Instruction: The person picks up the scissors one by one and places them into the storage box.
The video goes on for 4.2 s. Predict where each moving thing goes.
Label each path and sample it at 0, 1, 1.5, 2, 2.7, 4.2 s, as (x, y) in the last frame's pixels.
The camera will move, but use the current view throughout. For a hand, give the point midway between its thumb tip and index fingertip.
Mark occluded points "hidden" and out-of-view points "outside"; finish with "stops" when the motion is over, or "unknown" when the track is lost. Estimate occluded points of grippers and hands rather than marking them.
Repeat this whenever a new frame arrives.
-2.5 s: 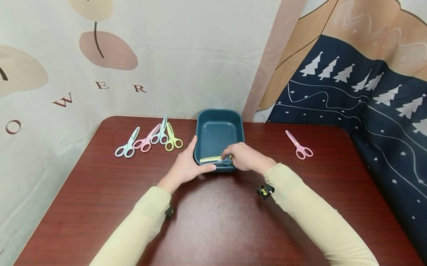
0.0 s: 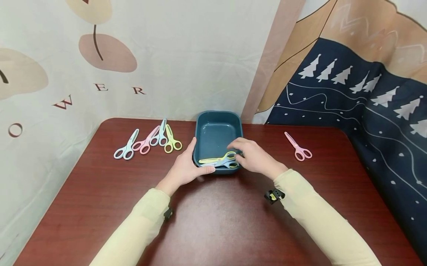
right hand: (225, 152) (255, 140) (267, 140) (279, 139) (288, 142) (294, 150)

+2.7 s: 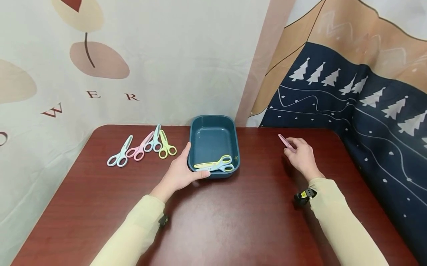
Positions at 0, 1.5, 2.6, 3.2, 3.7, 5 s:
pink scissors: (290, 147) (291, 148) (291, 149) (288, 149) (286, 149) (281, 146)
right hand: (282, 144) (287, 152) (288, 155) (287, 155) (287, 153) (282, 148)

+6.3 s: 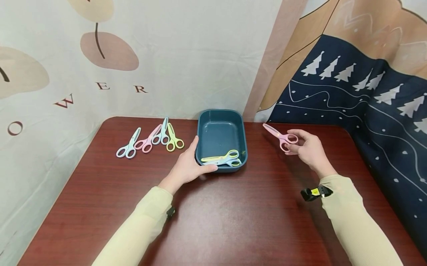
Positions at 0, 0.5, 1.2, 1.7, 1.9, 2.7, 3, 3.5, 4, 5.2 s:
pink scissors: (280, 137) (275, 135) (269, 134) (264, 134) (262, 135) (252, 135) (248, 137) (241, 137) (235, 140) (226, 147)
right hand: (281, 140) (276, 138) (271, 137) (266, 137) (264, 138) (255, 138) (251, 139) (244, 140) (238, 142) (226, 148)

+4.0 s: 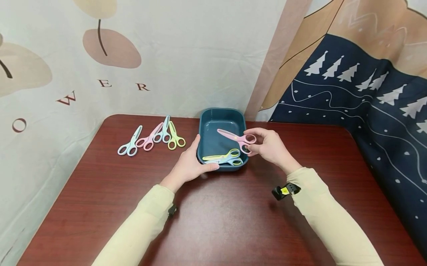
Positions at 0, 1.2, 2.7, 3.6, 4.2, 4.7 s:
pink scissors: (238, 139) (228, 146) (222, 156) stops
right hand: (240, 141) (228, 147) (222, 151) (235, 143) (235, 150) (234, 150)

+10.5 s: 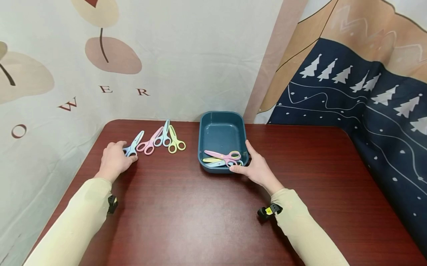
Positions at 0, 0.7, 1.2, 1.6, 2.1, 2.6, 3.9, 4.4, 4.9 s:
light blue scissors: (132, 146) (132, 144) (130, 141) (137, 138) (145, 137) (152, 135) (182, 132) (195, 132) (203, 136)
left hand: (123, 150) (118, 147) (115, 142) (121, 139) (131, 137) (141, 136) (173, 133) (187, 133) (197, 136)

